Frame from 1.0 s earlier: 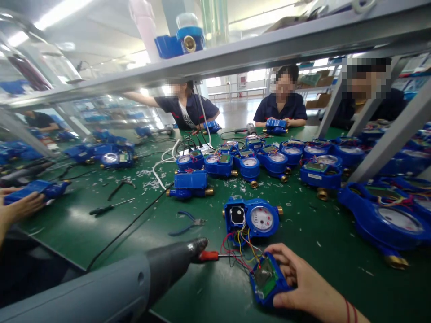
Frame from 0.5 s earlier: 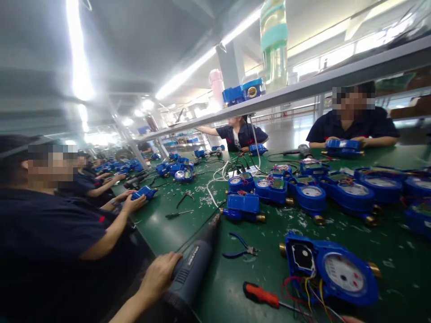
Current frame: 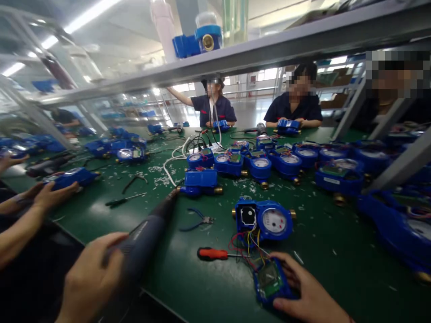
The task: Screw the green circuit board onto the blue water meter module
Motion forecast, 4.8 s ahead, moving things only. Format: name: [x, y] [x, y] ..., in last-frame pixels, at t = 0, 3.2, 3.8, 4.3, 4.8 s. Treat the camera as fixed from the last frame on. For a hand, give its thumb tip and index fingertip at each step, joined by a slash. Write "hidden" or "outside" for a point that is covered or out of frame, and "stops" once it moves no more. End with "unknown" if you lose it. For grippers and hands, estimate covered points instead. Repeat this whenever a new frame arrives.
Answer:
dark grey heat gun: [138, 249] [162, 234] stops
orange-handled screwdriver: [222, 255] hidden hidden [245, 283] [258, 294]
blue module with green circuit board: [271, 281] [280, 274] stops
right hand: [276, 304]/[267, 257] [279, 273]/[274, 251] [277, 277]/[273, 252] [279, 276]/[273, 252] [281, 273]/[273, 251]

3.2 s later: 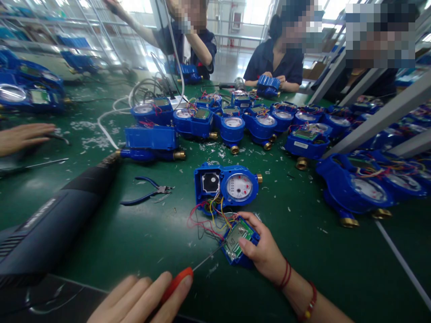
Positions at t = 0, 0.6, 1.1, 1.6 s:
orange-handled screwdriver: hidden hidden [202, 251] [216, 258]

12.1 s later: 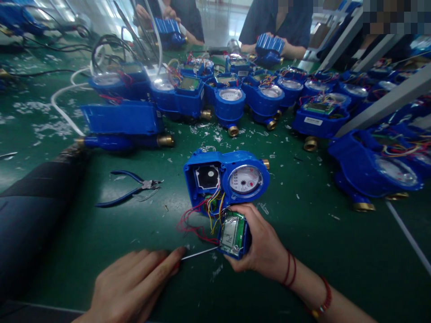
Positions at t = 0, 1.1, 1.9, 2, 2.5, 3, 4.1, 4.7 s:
orange-handled screwdriver: [176, 262] [177, 264] [176, 266] [176, 266] [174, 267] [173, 263] [179, 263] [183, 273]
left hand: [166, 271]/[181, 253] [169, 272]/[185, 252] [169, 272]/[186, 250] [170, 272]/[188, 251] [167, 276]/[183, 255] [164, 273]/[182, 253] [172, 268]/[187, 252] [175, 277]/[192, 259]

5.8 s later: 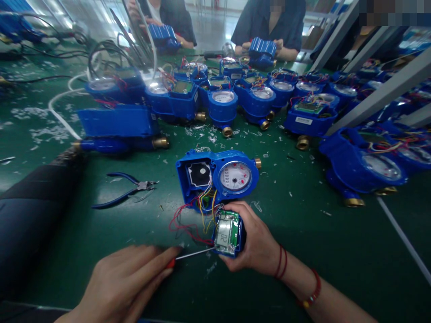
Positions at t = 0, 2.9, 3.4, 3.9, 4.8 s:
orange-handled screwdriver: [171, 262] hidden hidden [132, 243] [149, 234]
blue module with green circuit board: [229, 233] [234, 229] [226, 243] [265, 231] [217, 243]
right hand: [224, 256]/[223, 209] [234, 238]/[228, 219] [236, 302]/[211, 282] [271, 245]/[236, 230] [212, 273]/[238, 226]

